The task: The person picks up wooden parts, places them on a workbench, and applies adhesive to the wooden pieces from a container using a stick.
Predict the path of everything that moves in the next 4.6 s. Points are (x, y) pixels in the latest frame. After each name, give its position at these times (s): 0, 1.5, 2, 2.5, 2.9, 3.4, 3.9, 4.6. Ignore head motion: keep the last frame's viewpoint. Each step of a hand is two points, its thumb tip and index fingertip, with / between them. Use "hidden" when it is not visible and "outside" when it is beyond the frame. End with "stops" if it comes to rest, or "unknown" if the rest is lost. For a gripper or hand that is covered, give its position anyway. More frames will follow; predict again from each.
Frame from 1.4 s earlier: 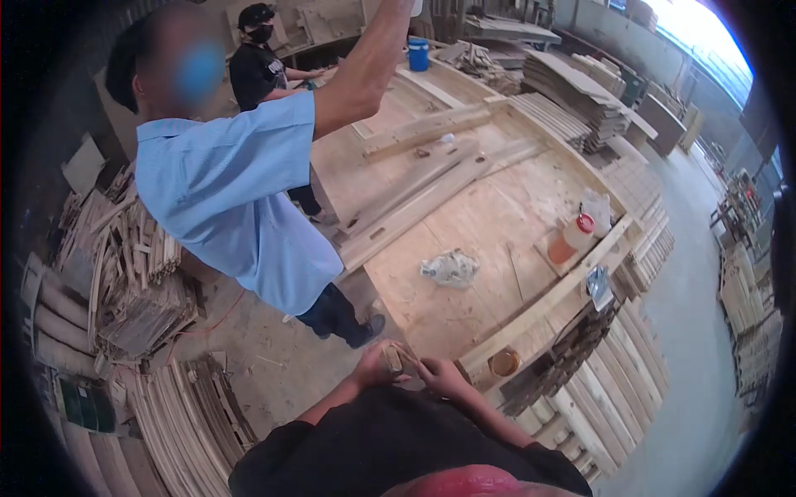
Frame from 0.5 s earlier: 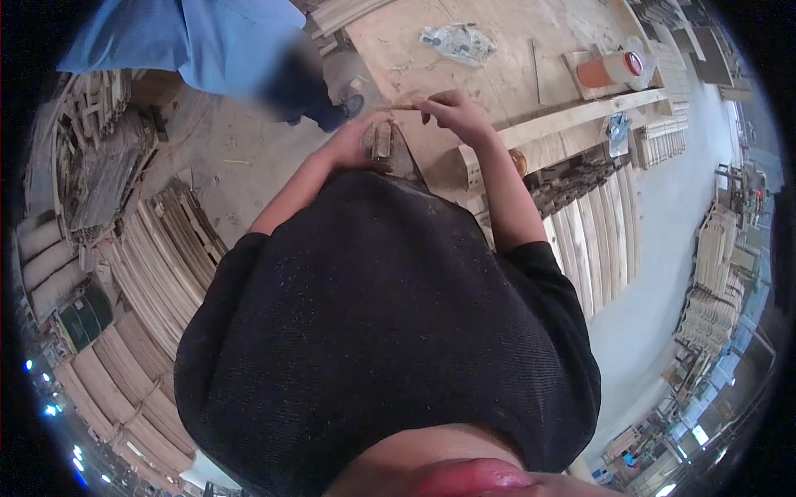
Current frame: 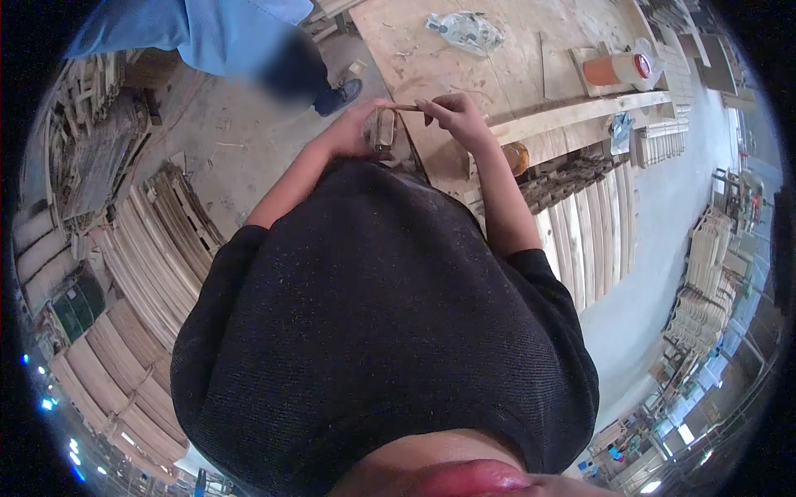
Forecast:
long wooden rail with tenon ends: (384, 130) (348, 114) (351, 112) (353, 111) (358, 115) (361, 118) (355, 116) (306, 140)
thin glue applicator stick: (405, 108) (352, 115) (351, 141) (339, 141) (335, 138) (334, 140) (362, 121) (516, 165)
left hand: (388, 150)/(395, 108) (362, 138)/(352, 90) (359, 141)/(354, 91) (364, 137)/(352, 89) (370, 136)/(351, 90) (370, 137)/(355, 93) (369, 138)/(349, 92) (328, 159)/(310, 118)
right hand: (417, 105)/(426, 122) (361, 129)/(362, 141) (363, 154)/(372, 165) (349, 147)/(355, 163) (344, 139)/(350, 155) (343, 144)/(349, 156) (370, 143)/(360, 154) (506, 166)/(510, 177)

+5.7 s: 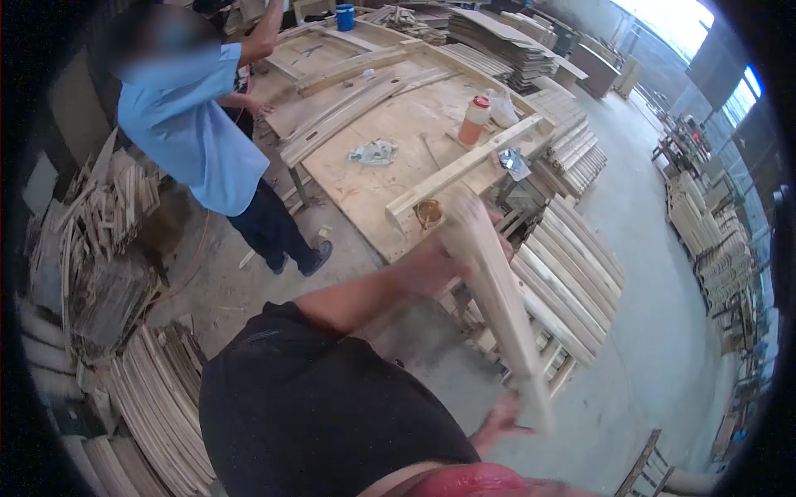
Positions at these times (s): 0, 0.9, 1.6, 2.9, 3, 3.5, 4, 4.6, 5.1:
long wooden rail with tenon ends: (500, 298) (291, 168) (306, 228) (296, 231) (297, 231) (299, 230) (298, 231) (292, 239) (289, 241)
thin glue applicator stick: hidden hidden (406, 207) (430, 215) (430, 215) (429, 218) (405, 196) (291, 209) (278, 209)
left hand: (473, 274)/(495, 226) (219, 209)/(218, 156) (324, 243)/(313, 215) (313, 243)/(302, 222) (314, 243)/(303, 221) (316, 242)/(306, 219) (315, 244)/(305, 222) (306, 249)/(294, 223) (298, 253)/(290, 226)
right hand: (532, 431)/(529, 397) (265, 246)/(288, 211) (375, 238)/(388, 234) (439, 225)/(433, 227) (438, 227)/(432, 228) (437, 227)/(430, 235) (415, 205)/(407, 214) (306, 212)/(316, 222) (295, 213)/(302, 208)

